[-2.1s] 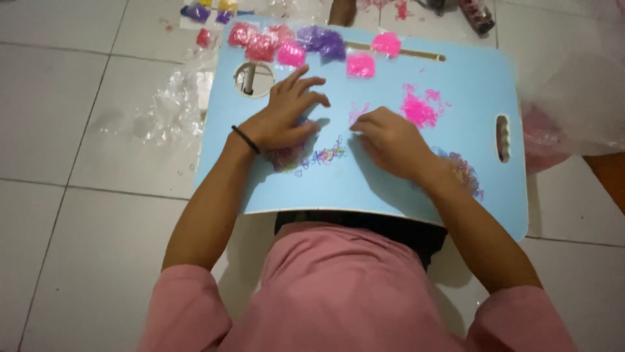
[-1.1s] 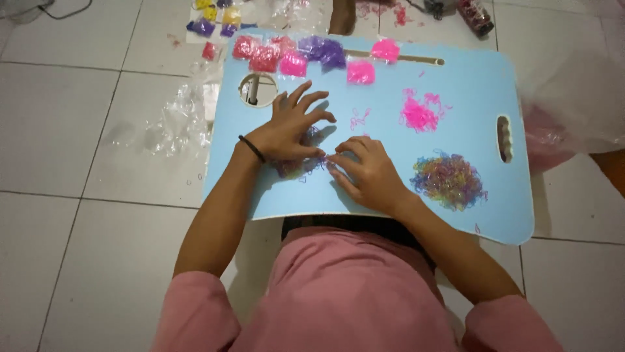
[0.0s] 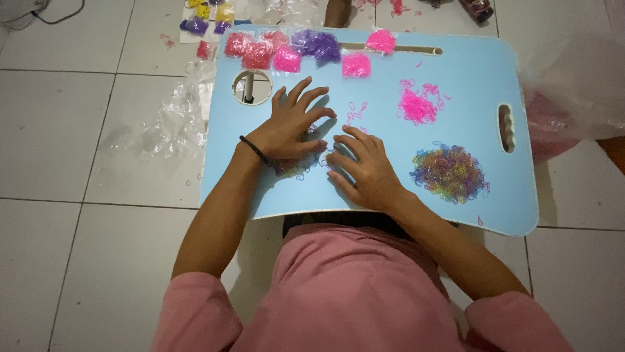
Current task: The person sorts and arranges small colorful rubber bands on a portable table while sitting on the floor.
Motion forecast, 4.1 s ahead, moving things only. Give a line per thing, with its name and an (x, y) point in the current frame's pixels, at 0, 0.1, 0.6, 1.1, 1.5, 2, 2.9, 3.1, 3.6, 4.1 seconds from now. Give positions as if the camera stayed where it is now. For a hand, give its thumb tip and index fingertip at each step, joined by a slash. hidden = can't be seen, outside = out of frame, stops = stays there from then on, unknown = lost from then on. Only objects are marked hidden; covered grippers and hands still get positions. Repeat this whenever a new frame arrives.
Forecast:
left hand: (324, 143)/(331, 116) (321, 141)/(327, 117) (322, 156)/(330, 120) (319, 142)/(328, 119) (321, 145)/(331, 120) (327, 147)/(332, 112) (333, 163)/(346, 155) (332, 169)/(337, 165) (323, 112)/(320, 115) (309, 94)/(310, 94)
right hand: (327, 171)/(327, 156) (328, 170)/(327, 154) (325, 173)/(329, 149) (339, 175)/(342, 146) (334, 187)/(329, 154) (351, 159)/(349, 134) (392, 132)/(407, 84) (365, 168)/(363, 141) (366, 138)/(361, 130) (338, 174)/(334, 167)

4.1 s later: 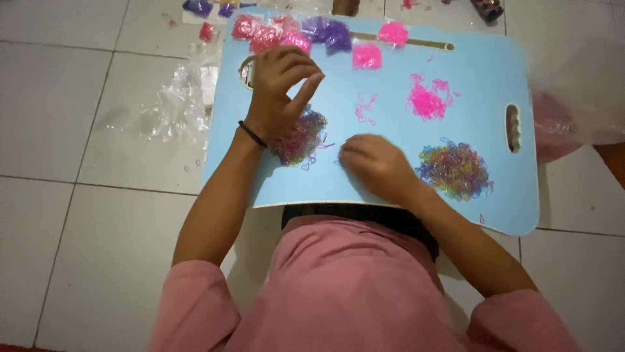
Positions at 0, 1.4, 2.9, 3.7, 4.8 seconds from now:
small bunch of multicolored rubber bands: (342, 156) (359, 161) hidden hidden hidden
left hand: (322, 77)/(322, 78) (323, 79)/(322, 81) (321, 77)/(323, 79) (300, 61)/(303, 57) (316, 127)/(332, 93)
right hand: (346, 163)/(342, 155) (360, 174)/(358, 169) (395, 151)/(408, 125) (350, 174)/(349, 141) (334, 153)/(329, 140)

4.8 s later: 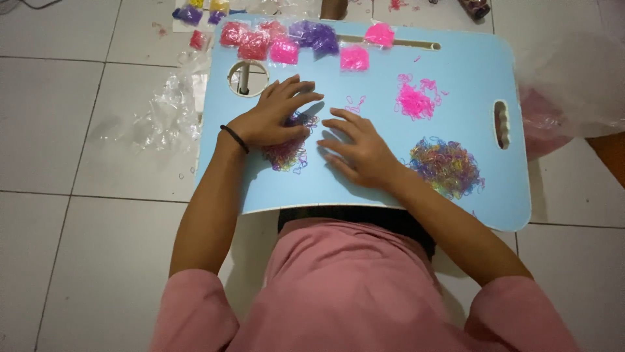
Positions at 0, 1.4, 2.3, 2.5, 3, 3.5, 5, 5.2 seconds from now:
left hand: (306, 132)/(320, 98) (307, 136)/(319, 95) (310, 136)/(320, 100) (307, 136)/(318, 100) (303, 139)/(318, 95) (302, 133)/(319, 96) (307, 149)/(323, 99) (306, 148)/(322, 101)
right hand: (324, 157)/(318, 145) (325, 148)/(322, 125) (323, 152)/(319, 133) (315, 172)/(314, 161) (309, 168)/(306, 156) (305, 173)/(298, 153) (316, 166)/(315, 154) (316, 167)/(317, 156)

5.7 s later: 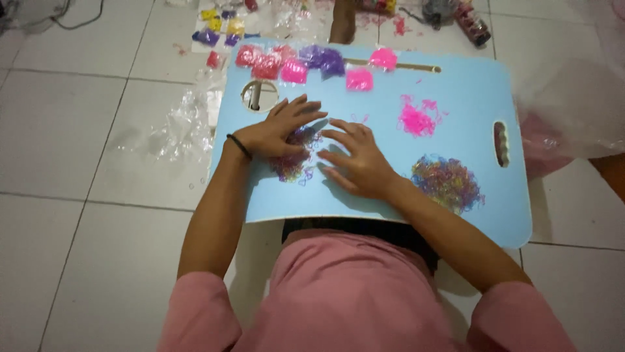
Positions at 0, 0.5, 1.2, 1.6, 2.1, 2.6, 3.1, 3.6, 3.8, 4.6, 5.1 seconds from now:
left hand: (306, 154)/(323, 115) (305, 159)/(323, 116) (308, 169)/(325, 119) (313, 168)/(326, 119) (314, 162)/(326, 119) (316, 146)/(325, 111) (315, 141)/(321, 127) (320, 141)/(325, 137) (319, 140)/(323, 138) (311, 115)/(318, 110) (343, 103)/(387, 95)
right hand: (320, 168)/(317, 155) (323, 167)/(321, 163) (317, 184)/(310, 175) (319, 183)/(314, 176) (337, 147)/(338, 145) (335, 145)/(345, 104) (347, 131)/(364, 94) (435, 42)/(465, 4) (355, 104)/(370, 68) (328, 143)/(340, 106) (324, 215)/(326, 159)

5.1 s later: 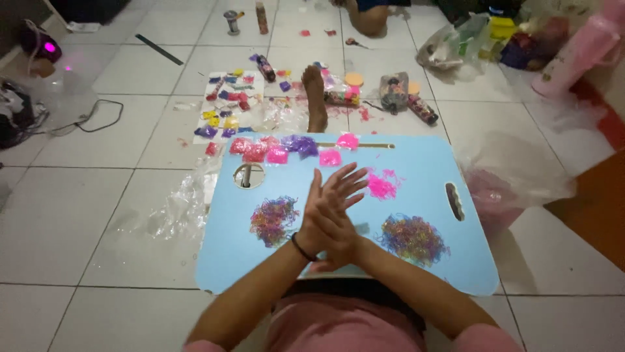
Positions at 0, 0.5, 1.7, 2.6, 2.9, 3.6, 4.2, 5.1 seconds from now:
left hand: (318, 168)/(354, 161) (379, 253)/(400, 213) (398, 208)/(400, 161) (363, 156)/(363, 145) (349, 150)/(347, 116) (202, 126)/(236, 120) (231, 132)/(244, 137) (263, 155)/(254, 142)
right hand: (307, 268)/(305, 214) (365, 277)/(345, 219) (364, 215)/(355, 212) (300, 192)/(323, 134) (294, 196)/(339, 133) (396, 136)/(393, 121) (303, 204)/(299, 180) (325, 177)/(322, 161)

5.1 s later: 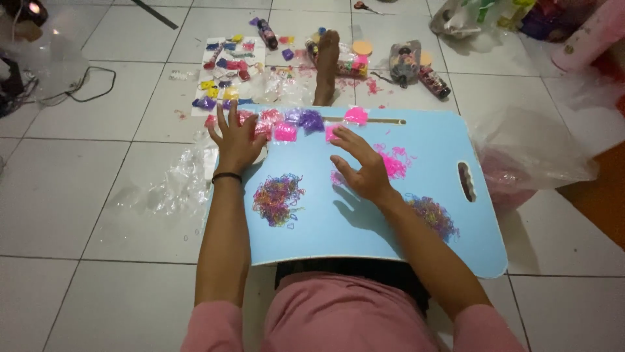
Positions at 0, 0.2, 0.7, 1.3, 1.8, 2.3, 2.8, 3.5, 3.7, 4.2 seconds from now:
light pink rubber band: hidden hidden hidden hidden hidden hidden (296, 175) (317, 175) (318, 175) hidden
left hand: (264, 132)/(256, 117) (263, 129)/(254, 112) (258, 125)/(245, 105) (256, 117)/(242, 98) stops
right hand: (332, 156)/(329, 139) (333, 156)/(329, 139) (333, 156)/(336, 129) (314, 194)/(309, 179) (297, 190)/(297, 173) (294, 182)/(294, 179) (301, 178)/(297, 173) (329, 175)/(322, 167) (328, 177)/(319, 166) (320, 178)/(311, 171)

